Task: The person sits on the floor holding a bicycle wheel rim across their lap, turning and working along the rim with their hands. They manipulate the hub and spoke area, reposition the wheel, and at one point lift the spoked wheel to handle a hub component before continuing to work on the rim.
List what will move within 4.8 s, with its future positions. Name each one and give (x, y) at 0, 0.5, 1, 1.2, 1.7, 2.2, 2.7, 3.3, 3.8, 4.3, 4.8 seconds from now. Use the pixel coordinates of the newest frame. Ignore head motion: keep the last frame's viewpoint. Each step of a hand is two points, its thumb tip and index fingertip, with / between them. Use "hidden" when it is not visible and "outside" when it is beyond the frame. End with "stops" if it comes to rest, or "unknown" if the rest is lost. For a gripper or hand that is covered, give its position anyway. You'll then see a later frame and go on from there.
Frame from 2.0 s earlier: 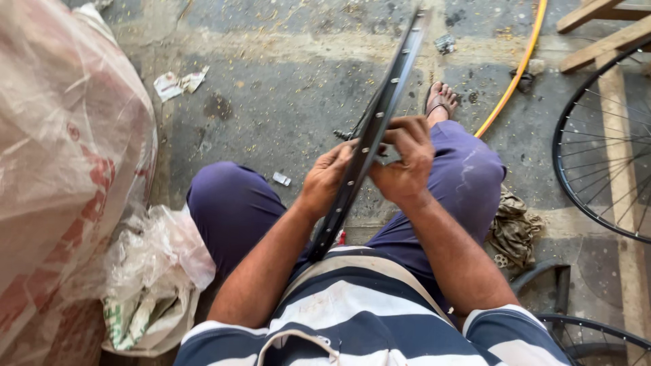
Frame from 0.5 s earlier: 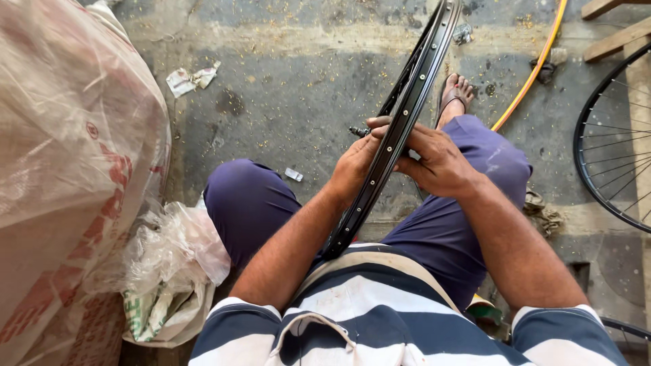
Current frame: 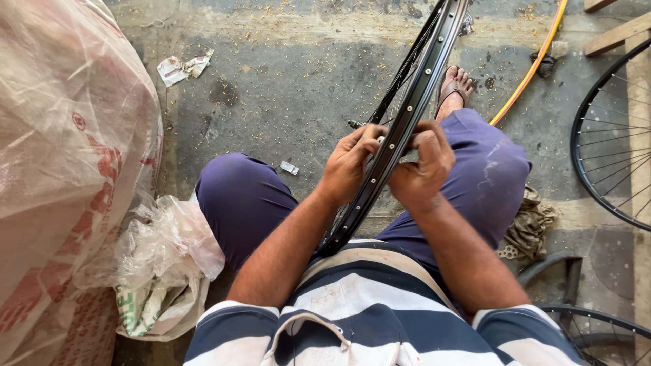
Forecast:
black spoked bicycle wheel: (393, 127) (393, 128) (391, 128) (393, 130) (395, 131) (395, 132) (384, 127) (367, 131) (373, 122) (375, 122) (379, 119)
small round silver spoke wrench: (384, 141) (384, 142) (385, 142) (391, 144) (419, 151) (389, 143) hidden hidden hidden hidden hidden
left hand: (374, 132)/(392, 131) (379, 126)/(410, 140) (359, 121)/(390, 135) (377, 149)/(398, 140) (388, 144)/(405, 138) (369, 132)/(391, 122) (393, 167)/(379, 83) (367, 197)/(342, 129) (391, 180)/(344, 101) (393, 190)/(339, 111) (396, 188)/(345, 109)
right hand: (379, 142)/(404, 146) (400, 165)/(389, 131) (367, 146)/(401, 148) (387, 142)/(412, 140) (392, 161)/(385, 133) (370, 145)/(413, 143) (400, 134)/(392, 126) (400, 103)/(383, 101) (395, 130)/(397, 96) (361, 150)/(347, 125) (397, 157)/(402, 135)

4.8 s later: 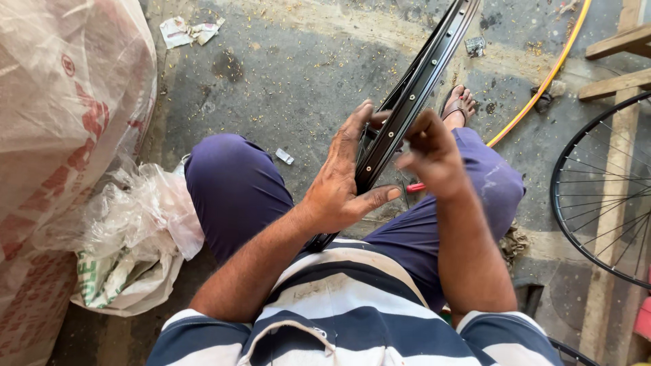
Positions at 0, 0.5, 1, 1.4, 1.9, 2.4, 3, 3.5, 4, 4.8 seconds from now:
black spoked bicycle wheel: (393, 124) (399, 127) (402, 129) (379, 133) (388, 127) (386, 129) (390, 129) stops
small round silver spoke wrench: hidden hidden (388, 133) (426, 121) hidden hidden hidden hidden hidden hidden
left hand: (398, 195)/(361, 108) (403, 200)/(367, 110) (403, 201)/(367, 113) (362, 203)/(362, 139) (396, 191)/(363, 110) (399, 196)/(364, 112) (403, 197)/(368, 112) (402, 200)/(368, 114) (403, 199)/(368, 114) (398, 202)/(365, 117)
right hand: (404, 165)/(411, 143) (390, 163)/(375, 129) (382, 140)/(415, 139) (433, 138)/(438, 127) (392, 148)/(377, 133) (374, 155)/(380, 138) (387, 155)/(387, 142) (394, 158)/(375, 136) (371, 155)/(388, 135) (385, 167)/(372, 138)

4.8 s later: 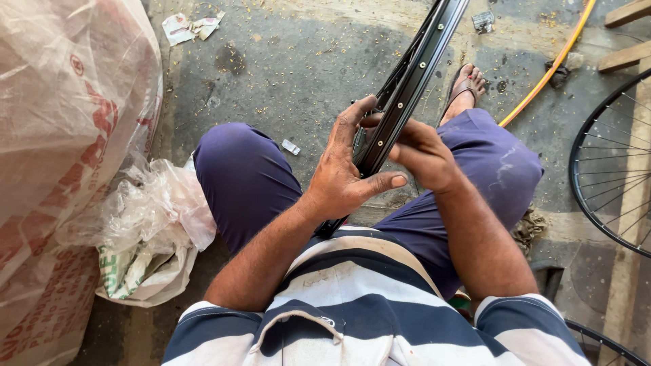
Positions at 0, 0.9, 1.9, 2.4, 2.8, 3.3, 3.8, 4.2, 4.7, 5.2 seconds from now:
black spoked bicycle wheel: (393, 114) (386, 98) (404, 125) (405, 126) (409, 119) (405, 118) (405, 119) (395, 111) (401, 110) (391, 130)
small round silver spoke wrench: hidden hidden (395, 123) (390, 130) (390, 120) (383, 130) (388, 121) (397, 123) (409, 125) (420, 128)
left hand: (403, 184)/(367, 99) (421, 113)/(398, 16) (362, 209)/(361, 155) (374, 202)/(365, 138) (389, 185)/(369, 106) (386, 187)/(366, 109) (383, 187)/(364, 110) (421, 139)/(396, 46) (384, 180)/(383, 102) (356, 142)/(367, 98)
right hand: (390, 150)/(376, 121) (385, 129)/(382, 124) (429, 125)/(417, 107) (429, 128)/(422, 109) (392, 140)/(413, 128) (401, 155)/(391, 125) (386, 129)/(408, 132) (385, 140)/(399, 138) (398, 130)/(410, 111) (401, 109)/(429, 124)

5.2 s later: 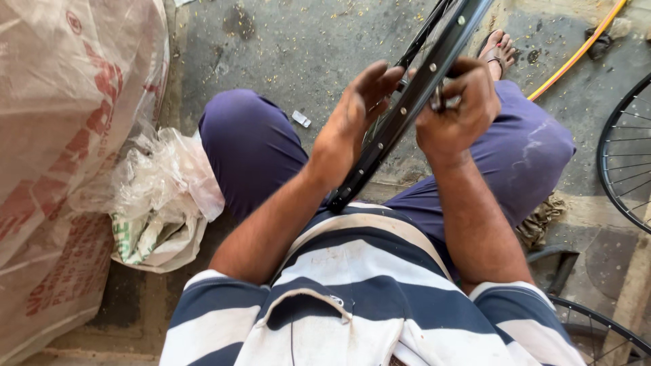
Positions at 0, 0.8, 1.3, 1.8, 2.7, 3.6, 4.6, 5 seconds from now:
black spoked bicycle wheel: (409, 102) (395, 78) (416, 82) (415, 82) (414, 90) (422, 89) (419, 92) (416, 100)
small round silver spoke wrench: (441, 100) (424, 72) hidden hidden (411, 83) (411, 94) (410, 95) (463, 111)
left hand: (371, 113)/(384, 65) (373, 148)/(376, 85) (388, 159)/(388, 93) (410, 81)/(428, 91) (418, 79)/(435, 71) (400, 97)/(424, 95) (407, 88)/(431, 93) (417, 70)/(453, 88)
right hand: (421, 79)/(452, 95) (405, 88)/(430, 72) (423, 89)/(426, 51) (412, 117)/(426, 67) (422, 77)/(442, 87) (414, 95)/(434, 102) (427, 111)/(441, 91) (428, 116)/(446, 85)

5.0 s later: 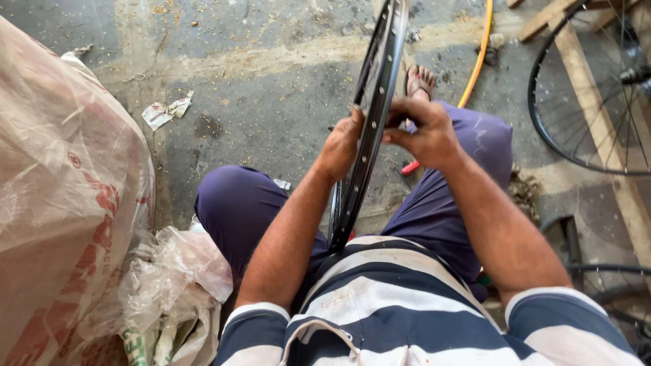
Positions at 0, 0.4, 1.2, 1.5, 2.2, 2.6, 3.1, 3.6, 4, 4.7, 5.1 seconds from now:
black spoked bicycle wheel: (366, 130) (361, 137) (360, 136) (365, 133) (358, 135) (353, 135) (350, 134) (362, 136) (362, 134) (359, 135) (353, 131)
small round silver spoke wrench: (405, 125) (403, 131) hidden hidden hidden hidden hidden hidden (355, 143) hidden hidden
left hand: (356, 108)/(391, 113) (330, 112)/(383, 114) (389, 145)/(349, 83) (394, 188)/(335, 125) (388, 190)/(339, 129) (383, 193)/(328, 133) (382, 142)/(335, 80) (373, 197)/(351, 136) (371, 202)/(335, 141) (368, 201)/(331, 140) (371, 154)/(337, 91)
right hand: (381, 138)/(384, 111) (378, 150)/(360, 120) (369, 168)/(380, 137) (374, 151)/(365, 137) (362, 165)/(370, 145) (364, 149)/(350, 138) (356, 158)/(356, 155) (379, 157)/(378, 138) (381, 145)/(364, 137) (351, 157)/(360, 137) (361, 121)/(360, 122)

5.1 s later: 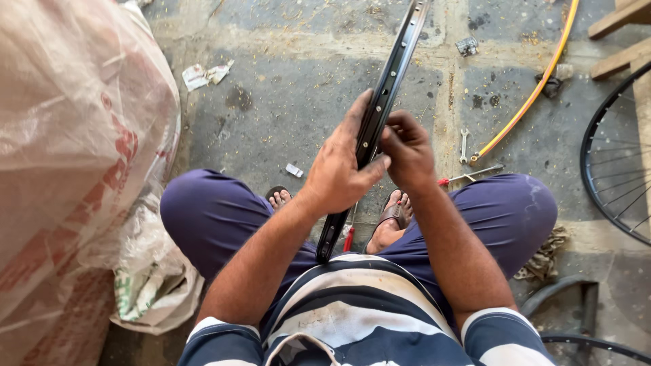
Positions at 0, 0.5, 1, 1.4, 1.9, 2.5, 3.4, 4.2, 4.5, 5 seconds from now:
black spoked bicycle wheel: (370, 134) (373, 122) (352, 134) (368, 137) (368, 142) (365, 125) (366, 124) (367, 126) (374, 129) (375, 128)
small round silver spoke wrench: hidden (583, 137) (428, 128) (373, 126) (380, 135) (389, 146) hidden hidden (393, 143) hidden
left hand: (381, 162)/(360, 89) (364, 55)/(346, 19) (366, 161)/(348, 106) (347, 161)/(347, 99) (368, 182)/(343, 107) (379, 176)/(343, 104) (381, 172)/(335, 103) (382, 111)/(360, 38) (359, 185)/(348, 116) (366, 197)/(339, 124)
right hand: (384, 126)/(383, 127) (588, 163)/(603, 146) (435, 140)/(443, 130) (376, 136)/(383, 125) (377, 135)/(370, 123) (363, 142)/(384, 133) (360, 133)/(356, 113) (383, 122)/(372, 113) (396, 153)/(399, 138) (373, 153)/(371, 130)

